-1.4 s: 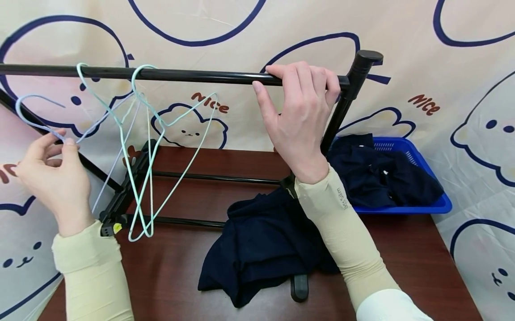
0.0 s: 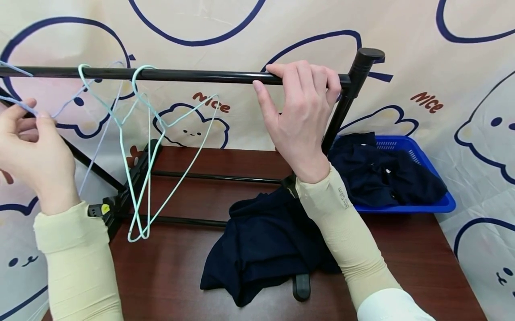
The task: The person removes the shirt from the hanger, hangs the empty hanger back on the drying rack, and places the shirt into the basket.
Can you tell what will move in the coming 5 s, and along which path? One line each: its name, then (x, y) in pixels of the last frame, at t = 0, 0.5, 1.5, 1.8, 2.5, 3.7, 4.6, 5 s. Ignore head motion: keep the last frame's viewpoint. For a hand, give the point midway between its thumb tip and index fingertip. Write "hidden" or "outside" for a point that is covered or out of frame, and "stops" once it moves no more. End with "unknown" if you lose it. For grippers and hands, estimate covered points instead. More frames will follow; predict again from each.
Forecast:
lavender wire hanger: (79, 127) (84, 127) (69, 140) (75, 143) stops
navy blue shirt: (266, 244) (266, 244) (266, 244) (266, 244) (266, 244) (274, 236) (284, 231) (286, 230)
left hand: (31, 104) (44, 102) (67, 123) (102, 150) (182, 188) (260, 244) (261, 238) (265, 236)

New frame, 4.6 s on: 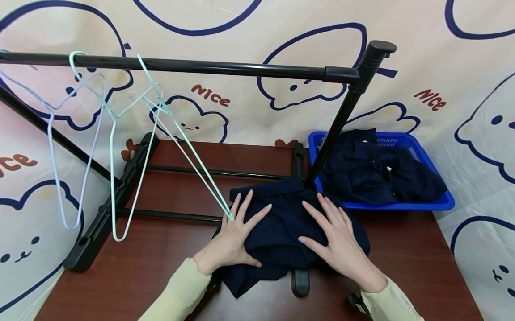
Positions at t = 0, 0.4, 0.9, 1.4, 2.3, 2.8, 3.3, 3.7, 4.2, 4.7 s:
navy blue shirt: (286, 230) (288, 229) (287, 232) (281, 228) (329, 213) (409, 182) (417, 132) (386, 159) (385, 160) (376, 166)
left hand: (261, 235) (265, 234) (266, 237) (265, 226) (304, 213) (376, 189) (381, 145) (360, 164) (370, 161) (354, 179)
right hand: (297, 222) (302, 232) (298, 224) (292, 223) (334, 218) (420, 185) unknown

